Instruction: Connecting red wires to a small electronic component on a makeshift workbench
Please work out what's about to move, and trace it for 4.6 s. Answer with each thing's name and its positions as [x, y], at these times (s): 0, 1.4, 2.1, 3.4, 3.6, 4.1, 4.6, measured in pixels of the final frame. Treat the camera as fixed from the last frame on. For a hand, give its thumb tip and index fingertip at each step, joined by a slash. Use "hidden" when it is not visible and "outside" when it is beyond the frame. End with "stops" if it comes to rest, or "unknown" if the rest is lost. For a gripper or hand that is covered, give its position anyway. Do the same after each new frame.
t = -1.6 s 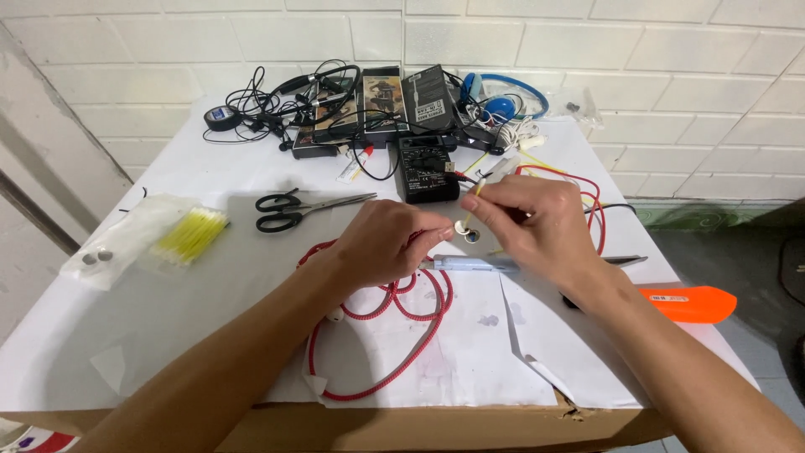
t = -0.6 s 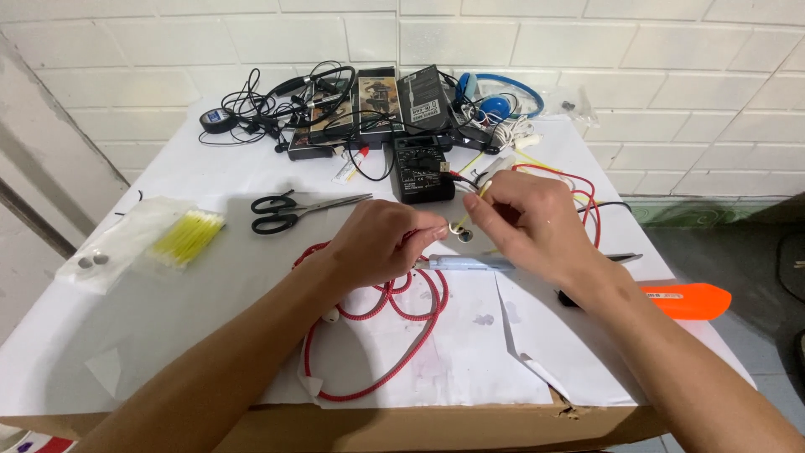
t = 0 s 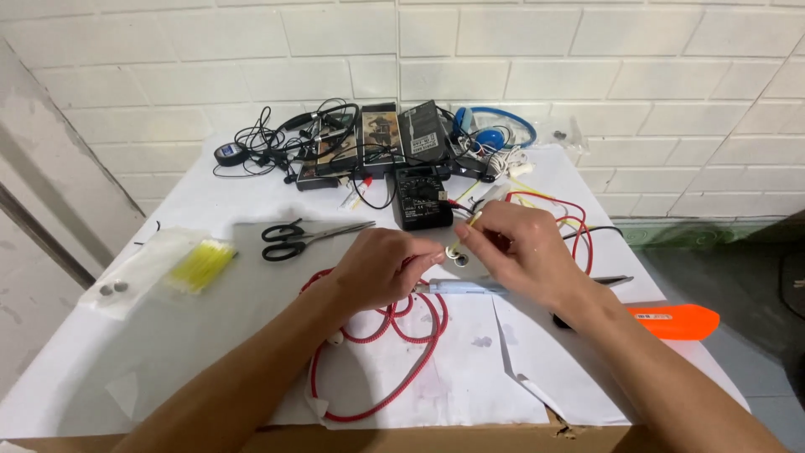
yellow cotton swab: [468, 228] [464, 234] [489, 195] [464, 208] [472, 231] stops
left hand: [432, 248]/[429, 270] [428, 248]/[419, 275] [427, 246]/[434, 265] [431, 252]/[437, 244] [432, 253]/[436, 246] [433, 255]/[436, 252] [435, 258]/[436, 255]
right hand: [465, 231]/[480, 251] [458, 231]/[477, 250] [494, 193]/[479, 196] [467, 223]/[466, 213] [468, 239]/[467, 230] stops

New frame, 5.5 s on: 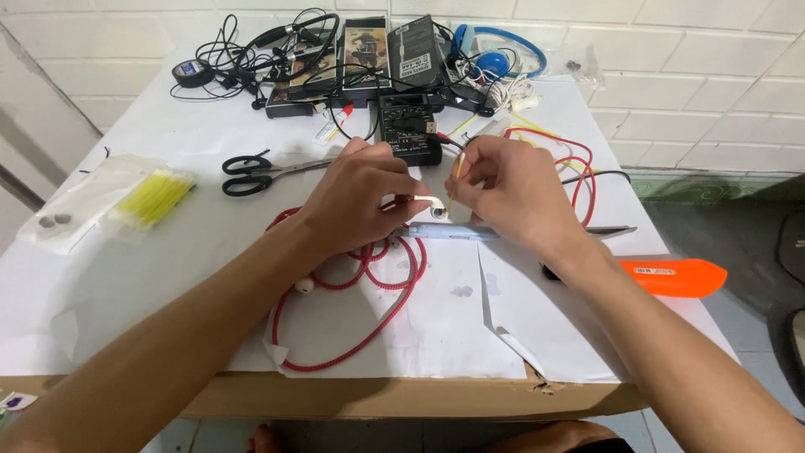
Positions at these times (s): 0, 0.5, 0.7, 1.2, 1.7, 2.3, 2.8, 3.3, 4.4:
right hand: [456, 193]/[457, 189] [457, 183]/[462, 177] [458, 187]/[458, 181] [465, 180]/[467, 174] [455, 190]/[454, 182] [458, 179]/[463, 176] [460, 183]/[464, 181] stops

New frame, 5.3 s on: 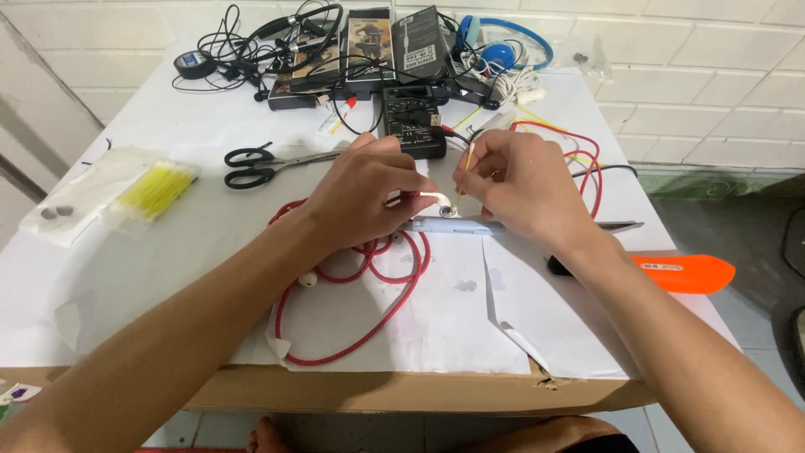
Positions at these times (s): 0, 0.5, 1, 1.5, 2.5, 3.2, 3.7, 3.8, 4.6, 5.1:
right hand: [463, 185]/[465, 184] [462, 182]/[463, 183] [461, 183]/[465, 162] [459, 187]/[467, 163] [459, 181]/[457, 181] [465, 177]/[463, 172] [460, 182]/[460, 182] [457, 190]/[460, 188] [463, 170]/[472, 175] [448, 185]/[450, 184]

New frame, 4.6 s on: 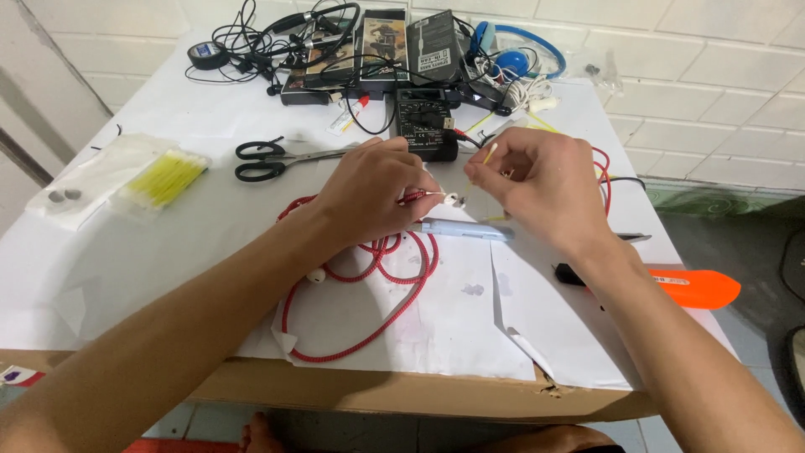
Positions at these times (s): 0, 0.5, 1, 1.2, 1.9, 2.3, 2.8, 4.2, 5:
yellow cotton swab: [483, 165] [465, 179] [473, 170] [469, 173] [468, 176] [471, 173] [473, 174] [492, 152] hidden
left hand: [429, 194]/[433, 192] [429, 200]/[432, 199] [430, 201]/[432, 202] [427, 205]/[431, 204] [430, 203]/[434, 206] [432, 203]/[435, 205] [432, 206]/[434, 207] [430, 196]/[436, 193] [436, 177]/[448, 164]
right hand: [476, 175]/[485, 181] [461, 189]/[463, 188] [470, 178]/[468, 179] [466, 181]/[464, 179] [461, 187]/[465, 185] [466, 180]/[467, 177] [466, 184]/[471, 185] [499, 172]/[492, 149] [466, 203]/[465, 151]

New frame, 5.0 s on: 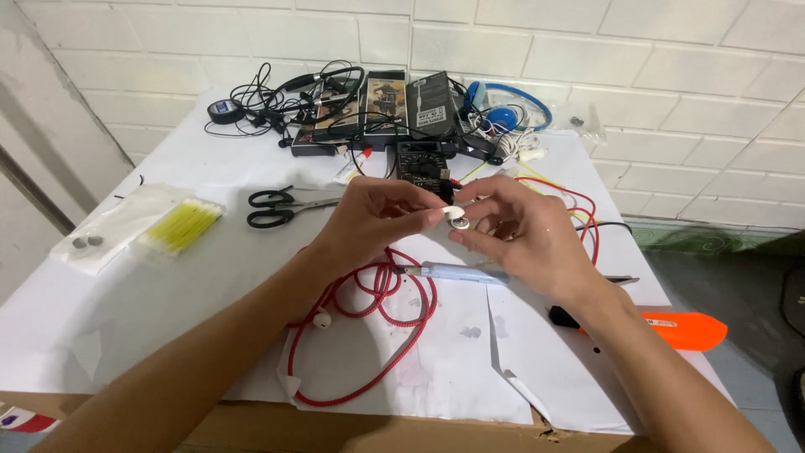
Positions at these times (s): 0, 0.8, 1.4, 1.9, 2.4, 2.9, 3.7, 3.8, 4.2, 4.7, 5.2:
red corded earphones with white earbuds: [375, 296] [374, 296] [371, 300] [371, 298] [370, 304] [366, 305] [370, 314] [369, 312] [364, 312] [363, 314] [370, 318]
left hand: [433, 221]/[444, 210] [437, 220]/[444, 210] [435, 221]/[446, 214] [438, 225]/[451, 215] [438, 217]/[448, 218] [437, 214]/[445, 231] [429, 263]/[440, 252] [429, 254]/[439, 248] [450, 263]/[449, 265] [428, 258]/[444, 263] [455, 238]/[450, 250]
right hand: [461, 245]/[459, 198] [463, 225]/[461, 211] [472, 201]/[462, 206] [459, 221]/[461, 204] [460, 226]/[460, 203] [462, 221]/[459, 203] [471, 261]/[459, 245] [474, 257]/[462, 242] [479, 269]/[464, 258] [462, 270]/[482, 250] [460, 254]/[470, 245]

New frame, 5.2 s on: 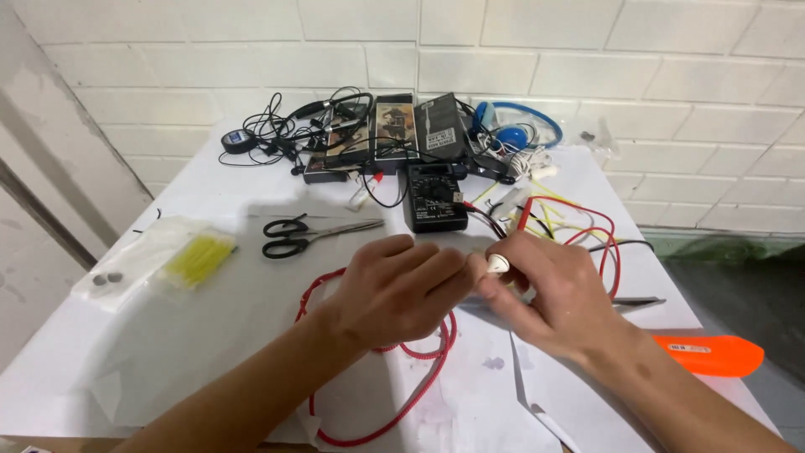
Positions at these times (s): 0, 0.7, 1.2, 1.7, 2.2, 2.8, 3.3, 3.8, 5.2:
red corded earphones with white earbuds: [390, 347] [381, 349] [392, 342] [401, 342] [403, 343] [410, 341] [382, 328] [377, 334] [402, 330]
light blue craft knife: [474, 299] [474, 299] [474, 299] [474, 299] [474, 299] [474, 299] [474, 299] [474, 299] [519, 243]
left hand: [474, 264]/[468, 275] [476, 272]/[478, 277] [477, 267]/[473, 284] [485, 271]/[490, 301] [484, 346]/[482, 350] [480, 319]/[481, 319] [414, 204]/[445, 192] [445, 232]/[434, 209] [451, 253]/[454, 266]
right hand: [479, 279]/[489, 268] [491, 243]/[503, 287] [526, 221]/[508, 268] [491, 287]/[505, 270] [488, 353]/[508, 342] [490, 380]/[523, 310] [520, 260]/[533, 295] [509, 215]/[518, 261] [527, 249]/[507, 232]

